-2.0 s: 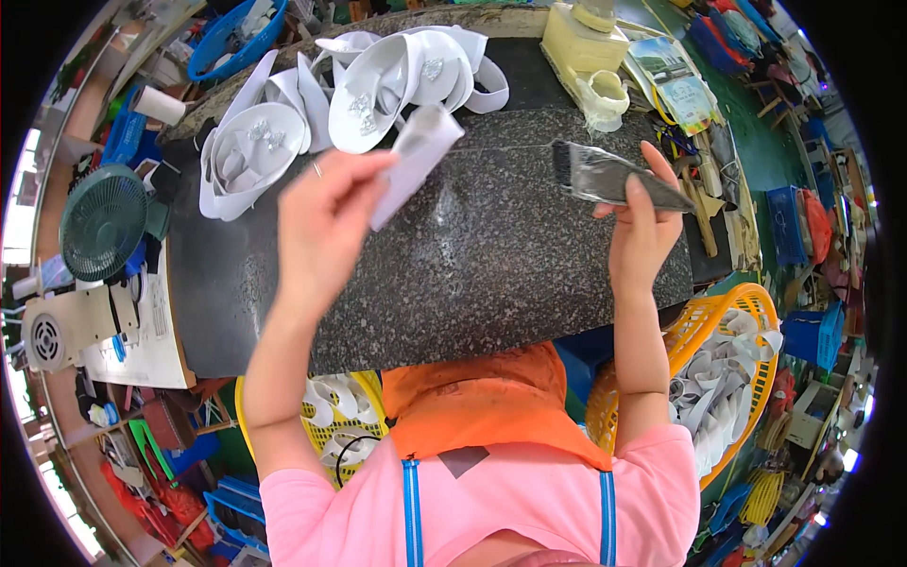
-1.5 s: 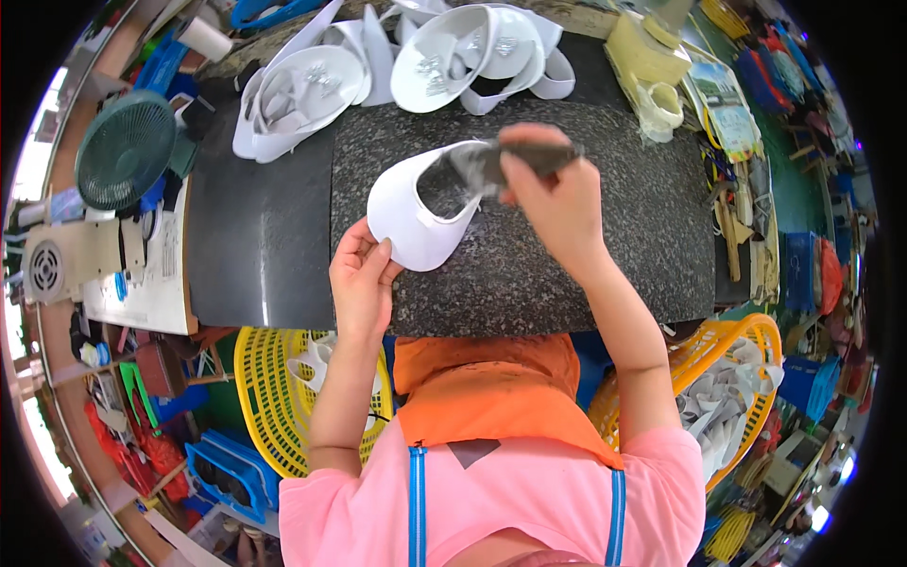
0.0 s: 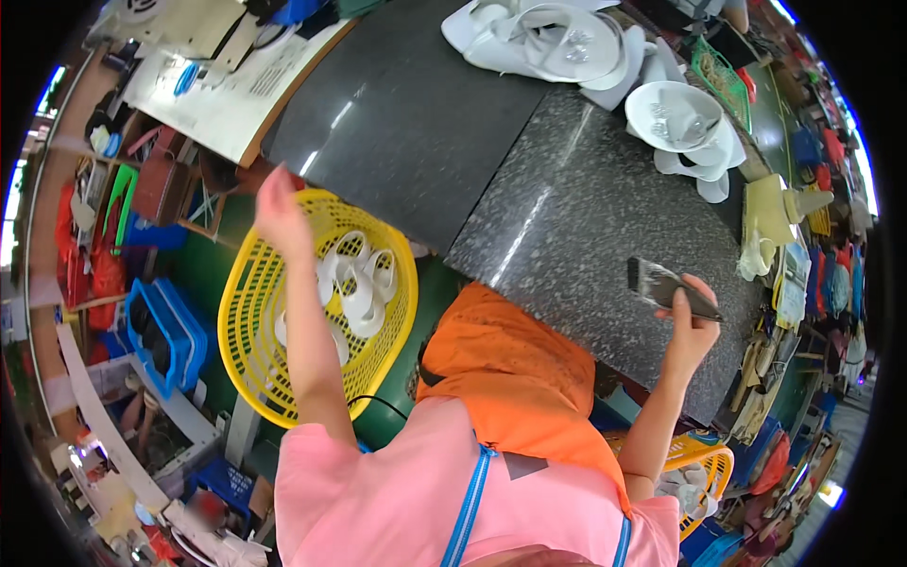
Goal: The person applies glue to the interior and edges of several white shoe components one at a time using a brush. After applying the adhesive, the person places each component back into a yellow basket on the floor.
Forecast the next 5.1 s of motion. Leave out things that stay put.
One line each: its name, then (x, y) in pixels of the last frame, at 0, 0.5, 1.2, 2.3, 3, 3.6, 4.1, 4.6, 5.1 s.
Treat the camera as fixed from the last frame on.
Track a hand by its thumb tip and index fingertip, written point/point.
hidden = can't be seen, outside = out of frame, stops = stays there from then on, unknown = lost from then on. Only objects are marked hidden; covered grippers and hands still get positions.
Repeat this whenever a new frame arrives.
black glue brush: (669, 289) (699, 274) (682, 298) (700, 318) (701, 315) (731, 323) (767, 255) (675, 260) (605, 257)
white shoe upper: (564, 43) (564, 43) (564, 43) (564, 43) (564, 43) outside (602, 221) (590, 238) (596, 240)
left hand: (282, 181)/(277, 173) (323, 211)/(318, 203) (296, 245)/(292, 240) outside outside (552, 5)/outside (577, 260)/(618, 251) (551, 272)/(574, 257) (550, 276)/(568, 263)
right hand: (680, 294)/(687, 277) (715, 281)/(712, 258) (696, 303)/(702, 279) (713, 322)/(715, 306) (714, 318)/(716, 303) (744, 327)/(746, 317) (768, 257)/(771, 258) (689, 258)/(686, 240) (623, 275)/(611, 254)

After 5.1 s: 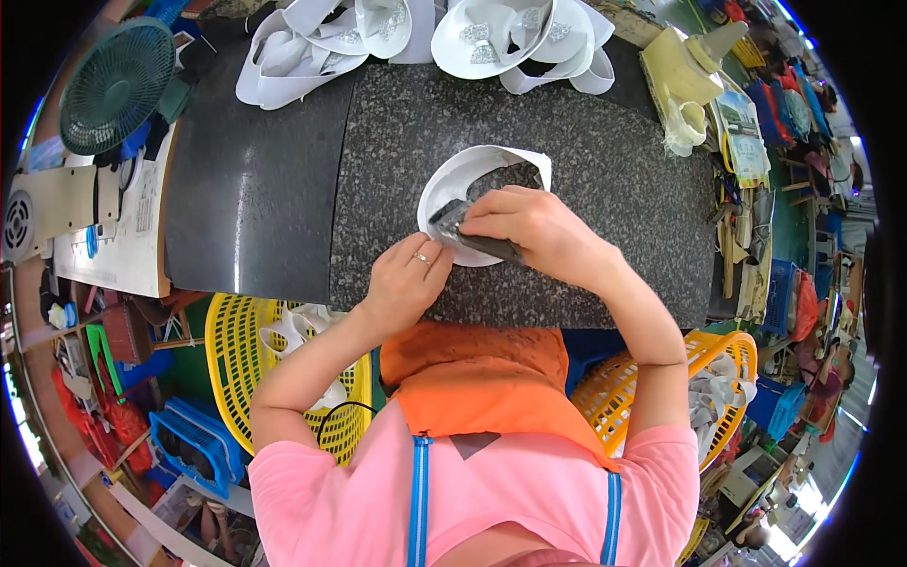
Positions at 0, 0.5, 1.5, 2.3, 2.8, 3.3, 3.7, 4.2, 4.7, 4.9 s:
black glue brush: (475, 231) (533, 237) (513, 157) (667, 192) (532, 174) (538, 184) (572, 193) (468, 248) (538, 199) (552, 211)
white shoe upper: (479, 203) (479, 203) (499, 105) (578, 103) (484, 177) (487, 179) (430, 193) (396, 198) (233, 388) (274, 368)
left hand: (439, 270)/(449, 250) (443, 268)/(460, 247) (493, 53)/(494, 40) (518, 128)/(552, 111) (489, 264)/(505, 245) (483, 256)/(498, 233) (380, 225)/(374, 203) (348, 229)/(347, 209) (238, 393)/(234, 392) (269, 366)/(266, 368)
right hand: (506, 237)/(478, 226) (551, 239)/(539, 235) (525, 178)/(517, 166) (665, 198)/(683, 171) (533, 181)/(541, 160) (550, 172)/(553, 153) (570, 196)/(572, 169) (494, 253)/(470, 238) (542, 204)/(540, 177) (552, 215)/(554, 189)

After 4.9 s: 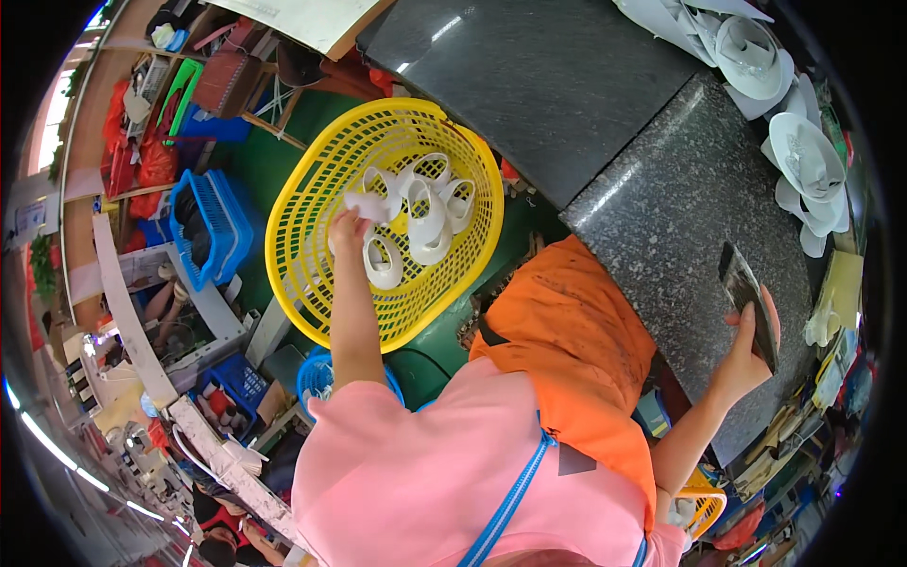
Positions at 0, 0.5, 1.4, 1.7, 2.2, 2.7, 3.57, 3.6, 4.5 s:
black glue brush: (748, 302) (743, 322) (764, 332) (740, 249) (722, 276) (761, 325) (768, 272) (767, 273) (828, 325)
white shoe upper: (363, 210) (361, 236) (361, 236) (361, 236) (361, 236) (361, 236) hidden hidden hidden
white shoe upper: outside outside (658, 51) (737, 227) (736, 224) (754, 262) (727, 232) stops
white shoe upper: (676, 9) (676, 9) (615, 80) (668, 184) (663, 137) (592, 7) (569, 27) stops
left hand: (353, 204)/(347, 203) (392, 121)/(371, 108) (598, 121)/(629, 116) (606, 244)/(667, 205) (595, 137)/(629, 125) (564, 41)/(588, 12) (710, 236)/(737, 241) (709, 236)/(734, 240) (668, 262)/(692, 253)
right hand: (748, 306)/(760, 289) (741, 324)/(752, 309) (767, 328)/(775, 311) (742, 266)/(744, 244) (726, 296)/(728, 285) (750, 327)/(754, 311) (767, 244)/(760, 255) (767, 245)/(761, 257) (831, 320)/(827, 332)

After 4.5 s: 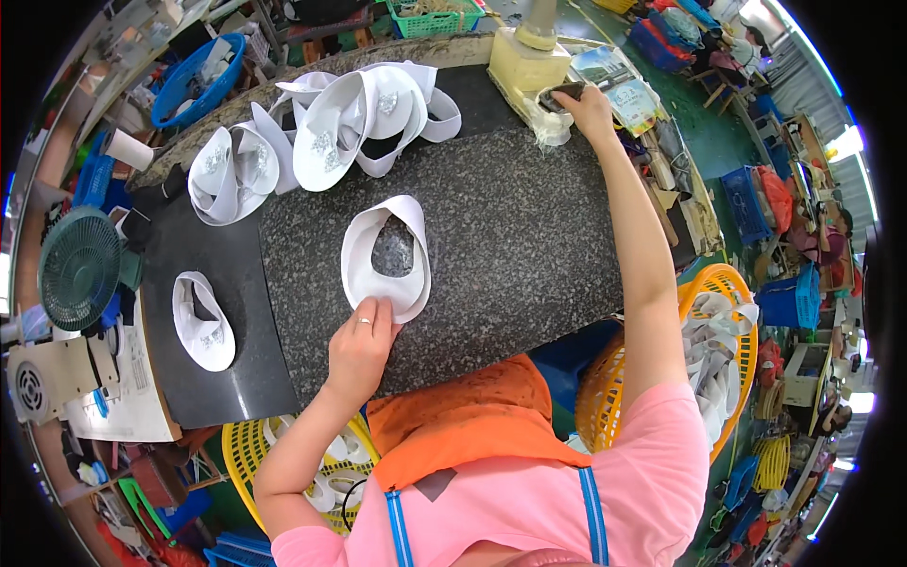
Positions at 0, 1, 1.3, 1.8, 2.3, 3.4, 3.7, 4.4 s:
black glue brush: (563, 96) (449, 236) (385, 301) (430, 285) (382, 279) (416, 225) (512, 179) (402, 259)
white shoe upper: (385, 261) (379, 283) (380, 277) (375, 279) (354, 255) (380, 213) (391, 209) (375, 285)
left hand: (391, 327)/(387, 306) (395, 348)/(391, 327) (397, 348)/(394, 327) (384, 338)/(386, 322) (313, 303)/(312, 290) (355, 167)/(359, 150) (364, 248)/(381, 222) (428, 346)/(429, 333)
right hand: (555, 92)/(572, 97) (450, 223)/(446, 211) (400, 286)/(380, 282) (442, 279)/(423, 273) (397, 281)/(378, 269) (427, 228)/(409, 208) (507, 181)/(508, 152) (405, 274)/(398, 252)

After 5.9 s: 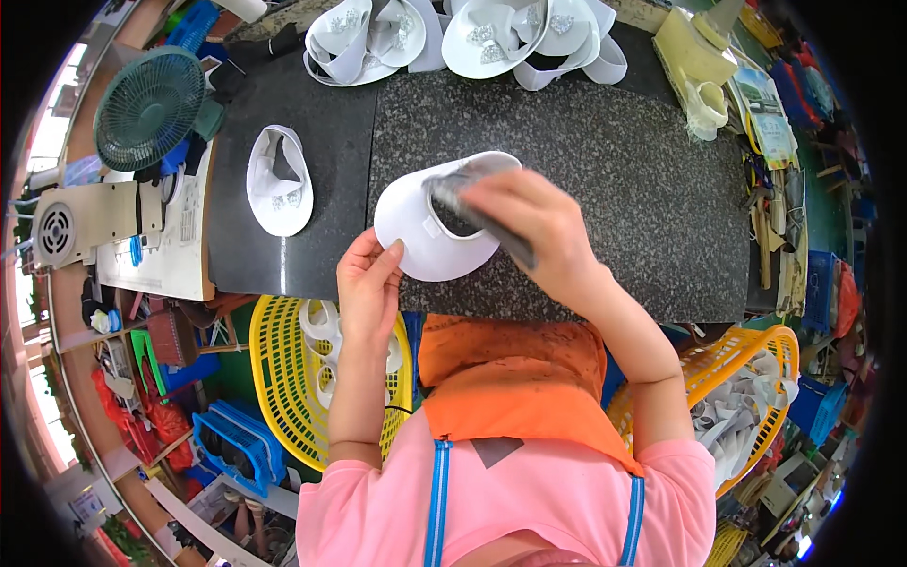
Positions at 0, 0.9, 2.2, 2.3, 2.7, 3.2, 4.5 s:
black glue brush: (479, 217) (584, 228) (711, 93) (709, 95) (704, 135) (521, 213) (617, 207)
white shoe upper: (439, 217) (339, 338) hidden hidden hidden hidden hidden
white shoe upper: (279, 180) (279, 180) (540, 193) (538, 187) (537, 196) (532, 191) (486, 150)
left hand: (397, 246)/(395, 225) (334, 358)/(327, 358) (515, 235)/(534, 207) (505, 245)/(527, 215) (493, 253)/(504, 233) (498, 258)/(509, 238) (436, 183)/(442, 164)
right hand: (490, 224)/(477, 202) (581, 226)/(576, 201) (708, 91)/(716, 94) (714, 97)/(719, 92) (707, 127)/(701, 115) (547, 216)/(520, 200) (616, 211)/(614, 182)

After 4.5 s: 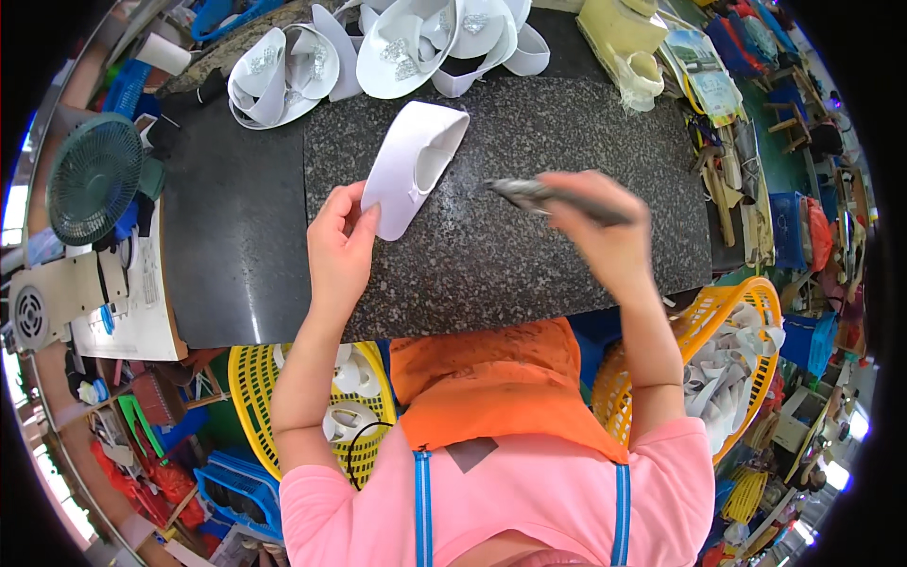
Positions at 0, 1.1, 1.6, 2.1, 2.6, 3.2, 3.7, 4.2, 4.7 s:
black glue brush: (557, 200) (503, 122) (591, 175) (498, 148) (433, 180) (506, 197) (533, 213) (511, 229) (534, 188)
white shoe upper: (414, 167) (420, 129) (435, 204) (432, 199) (377, 217) (270, 420) (304, 383) hidden hidden
white shoe upper: (258, 77) (258, 77) (258, 77) (258, 77) (258, 77) (258, 77) (258, 77) (261, 78) (290, 178)
left hand: (373, 208)/(375, 188) (377, 94)/(385, 77) (436, 278)/(456, 250) (424, 270)/(424, 259) (347, 265)/(340, 244) (266, 452)/(258, 442) (323, 411)/(324, 412) (289, 128)/(260, 94) (285, 160)/(298, 175)
right hand: (556, 204)/(550, 175) (514, 141)/(507, 112) (603, 160)/(599, 139) (498, 152)/(502, 125) (428, 194)/(417, 172) (505, 198)/(501, 181) (531, 212)/(531, 193) (509, 234)/(502, 206) (524, 190)/(500, 155)

